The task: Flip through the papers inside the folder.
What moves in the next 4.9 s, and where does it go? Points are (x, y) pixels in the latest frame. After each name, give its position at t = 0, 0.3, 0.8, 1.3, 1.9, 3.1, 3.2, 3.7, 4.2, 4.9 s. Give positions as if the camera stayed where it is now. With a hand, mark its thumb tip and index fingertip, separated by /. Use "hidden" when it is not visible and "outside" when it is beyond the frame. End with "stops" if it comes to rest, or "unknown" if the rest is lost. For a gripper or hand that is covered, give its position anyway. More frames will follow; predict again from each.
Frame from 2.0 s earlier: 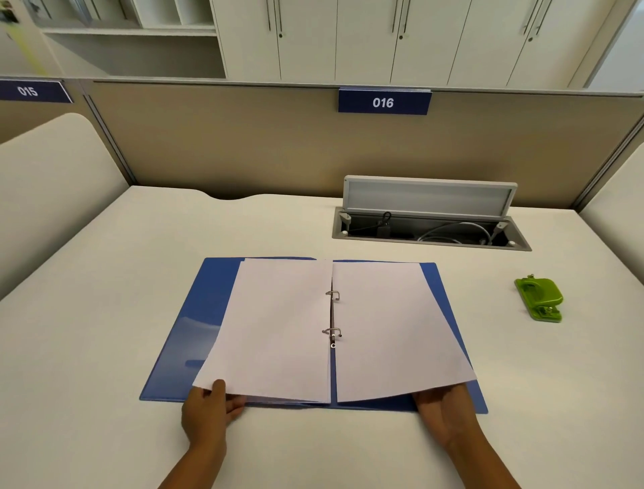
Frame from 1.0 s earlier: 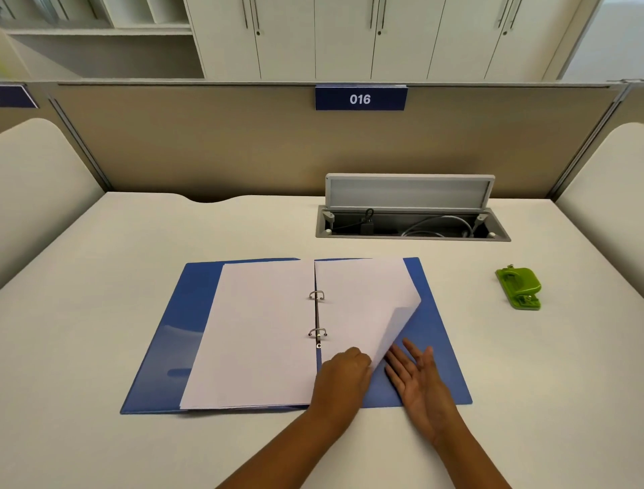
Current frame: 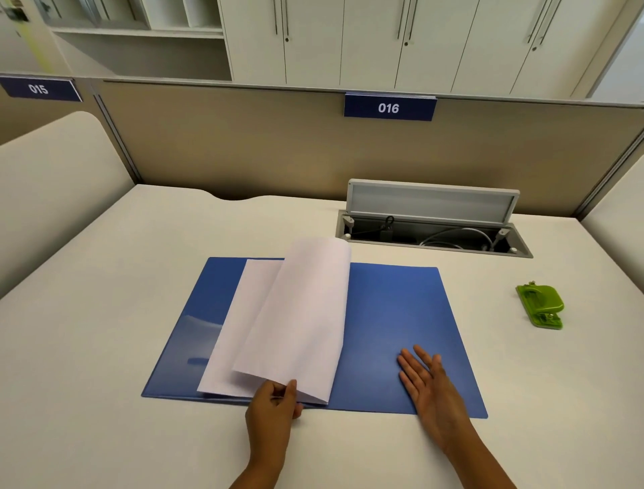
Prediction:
blue ring binder folder: (322, 335) (322, 335) (335, 338) (345, 341) stops
white paper sheet: (302, 321) (287, 322) (299, 332) (308, 335) (301, 332) (294, 327) (306, 337) (413, 338) (400, 339) (400, 339)
white paper sheet: (234, 328) (234, 328) (234, 328) (234, 328) (234, 328) (234, 328) (234, 328) (234, 328) (234, 328) (260, 326)
left hand: (293, 380)/(292, 392) (280, 370)/(282, 385) (248, 387)/(261, 388) (246, 361)/(246, 373) (226, 363)/(235, 373) (228, 363)/(238, 387) (228, 364)/(239, 388) (230, 352)/(235, 371) (230, 360)/(234, 345) (233, 372)/(233, 349)
right hand: (436, 355)/(411, 346) (394, 360)/(395, 351) (387, 385)/(394, 351) (392, 384)/(400, 361) (284, 388)/(295, 341) (301, 347)/(300, 361) (341, 339)/(340, 349) (472, 400)/(473, 409) (317, 371)/(316, 353) (256, 367)/(259, 371)

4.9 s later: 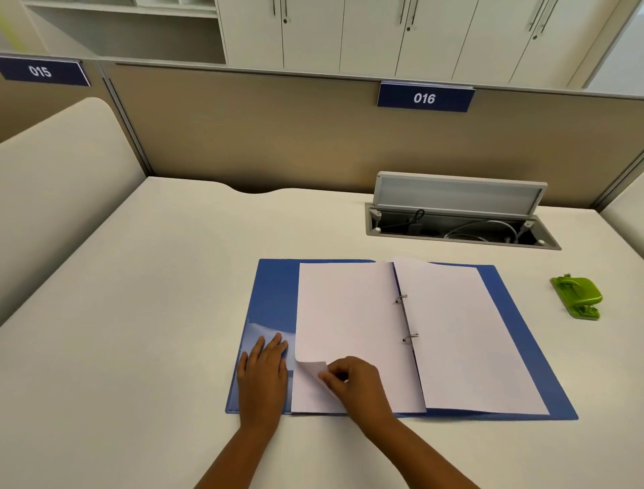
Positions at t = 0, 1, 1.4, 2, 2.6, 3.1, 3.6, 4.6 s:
white paper sheet: (354, 333) (476, 339) (472, 340) (472, 340) (472, 340) (472, 340) hidden hidden
white paper sheet: hidden (354, 336) (354, 336) (354, 336) (354, 335) (373, 328) (472, 339) (470, 341)
left hand: (283, 372)/(282, 349) (281, 358)/(278, 350) (284, 347)/(283, 353) (283, 371)/(280, 351) (285, 374)/(281, 352) (282, 367)/(282, 350) (285, 348)/(283, 349) (284, 370)/(282, 350)
right hand: (319, 369)/(320, 372) (558, 391)/(561, 398) (539, 393)/(571, 381) (300, 397)/(303, 370) (318, 379)/(320, 369) (406, 349)/(407, 355) (538, 404)/(537, 412) (293, 384)/(320, 370)

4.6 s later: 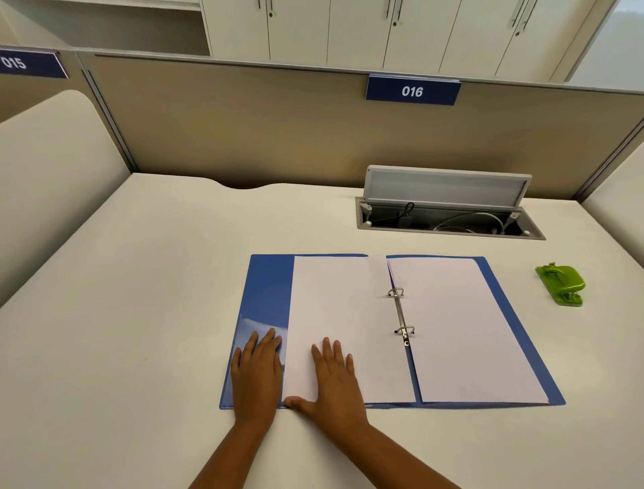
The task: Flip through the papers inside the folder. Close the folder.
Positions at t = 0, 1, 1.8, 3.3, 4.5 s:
blue ring binder folder: (379, 328) (379, 328) (379, 328) (433, 281) (386, 302)
white paper sheet: (346, 327) (441, 314) (488, 353) (488, 353) hidden
left hand: (278, 365)/(276, 344) (277, 361)/(277, 344) (278, 357)/(277, 346) (355, 337)/(357, 328) (325, 327)/(314, 317)
right hand: (288, 377)/(314, 363) (475, 343)/(480, 339) (404, 359)/(414, 327) (393, 347)/(390, 341) (445, 341)/(454, 350)

